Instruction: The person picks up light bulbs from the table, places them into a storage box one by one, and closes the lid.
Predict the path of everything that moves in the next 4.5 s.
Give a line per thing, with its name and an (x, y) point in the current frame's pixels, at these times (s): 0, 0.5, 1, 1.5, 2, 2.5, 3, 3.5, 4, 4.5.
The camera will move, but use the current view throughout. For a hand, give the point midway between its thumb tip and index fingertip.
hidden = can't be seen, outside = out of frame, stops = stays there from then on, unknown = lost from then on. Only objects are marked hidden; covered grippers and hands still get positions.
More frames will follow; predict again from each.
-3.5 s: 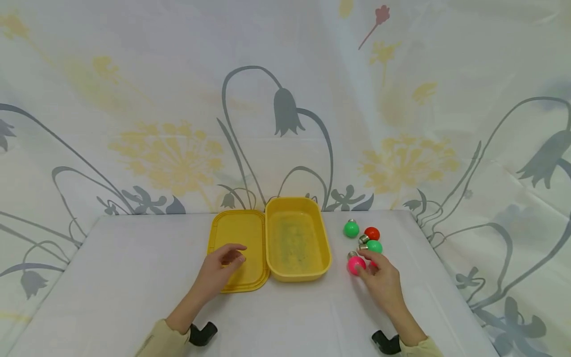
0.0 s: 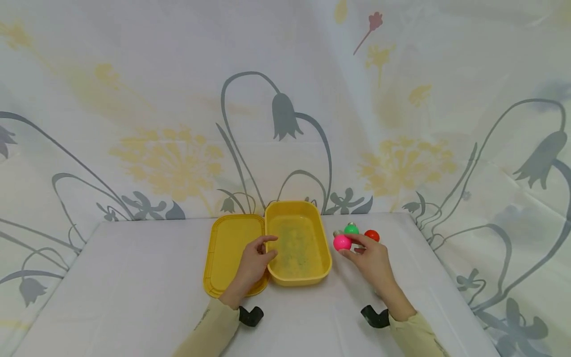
pink light bulb: (342, 242) (332, 235) (317, 221) (305, 213) (294, 214) (290, 221) (287, 228) (286, 234) (285, 235) (276, 240)
right hand: (344, 243) (332, 234) (318, 220) (306, 212) (297, 213) (293, 221) (290, 228) stops

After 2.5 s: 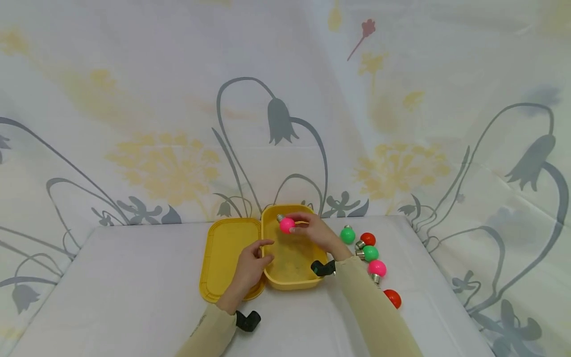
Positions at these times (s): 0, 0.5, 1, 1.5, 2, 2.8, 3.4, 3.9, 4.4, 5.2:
pink light bulb: (286, 224) (284, 231) (282, 237) (282, 238) (273, 243) stops
right hand: (289, 224) (286, 232) (284, 235) (285, 236) (285, 235) (290, 221) (311, 219) (337, 229) (368, 243) (395, 278)

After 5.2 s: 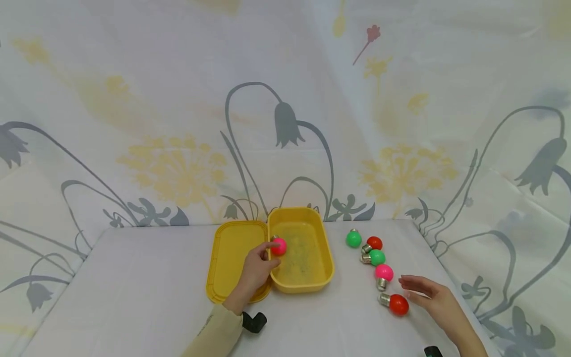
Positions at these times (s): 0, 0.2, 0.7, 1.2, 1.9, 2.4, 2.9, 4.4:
red light bulb: (396, 303) (396, 303) (395, 303) (396, 306) (394, 304) (385, 302) (369, 302) (342, 258)
right hand: (402, 283) (402, 291) (401, 301) (402, 303) (397, 301) (388, 298) (372, 297) (347, 256)

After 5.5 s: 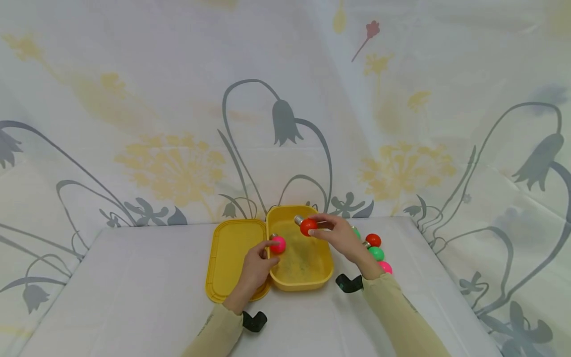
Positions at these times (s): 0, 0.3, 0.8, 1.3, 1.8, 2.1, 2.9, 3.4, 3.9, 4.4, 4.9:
red light bulb: (307, 226) (302, 224) (299, 224) (298, 227) (297, 233) (298, 235) (293, 238) (294, 240) (291, 225) stops
right hand: (311, 225) (305, 223) (300, 223) (299, 226) (297, 231) (297, 233) (295, 235) (294, 235) (294, 229) (296, 226) (308, 221)

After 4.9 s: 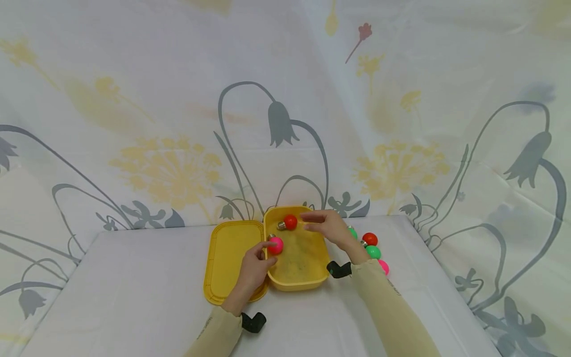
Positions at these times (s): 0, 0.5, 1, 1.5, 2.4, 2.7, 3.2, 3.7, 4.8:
pink light bulb: (384, 268) (384, 268) (384, 268) (384, 268) (378, 271) (377, 275) stops
right hand: (305, 221) (325, 223) (353, 234) (376, 248) (383, 264) (382, 270) (380, 271) stops

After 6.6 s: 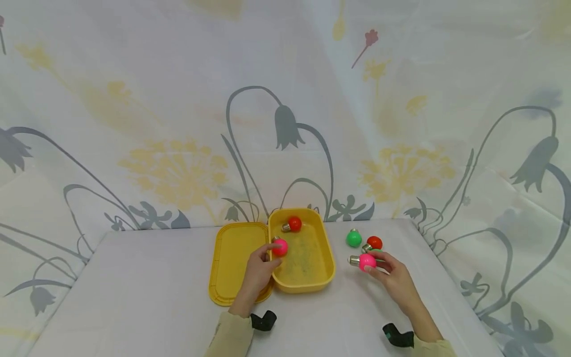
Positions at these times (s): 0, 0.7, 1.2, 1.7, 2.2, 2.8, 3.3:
pink light bulb: (365, 262) (350, 247) (338, 236) (330, 235) (324, 229) (314, 224) (307, 224)
right hand: (366, 258) (353, 243) (341, 233) (334, 232) (327, 226) (317, 221) (309, 221)

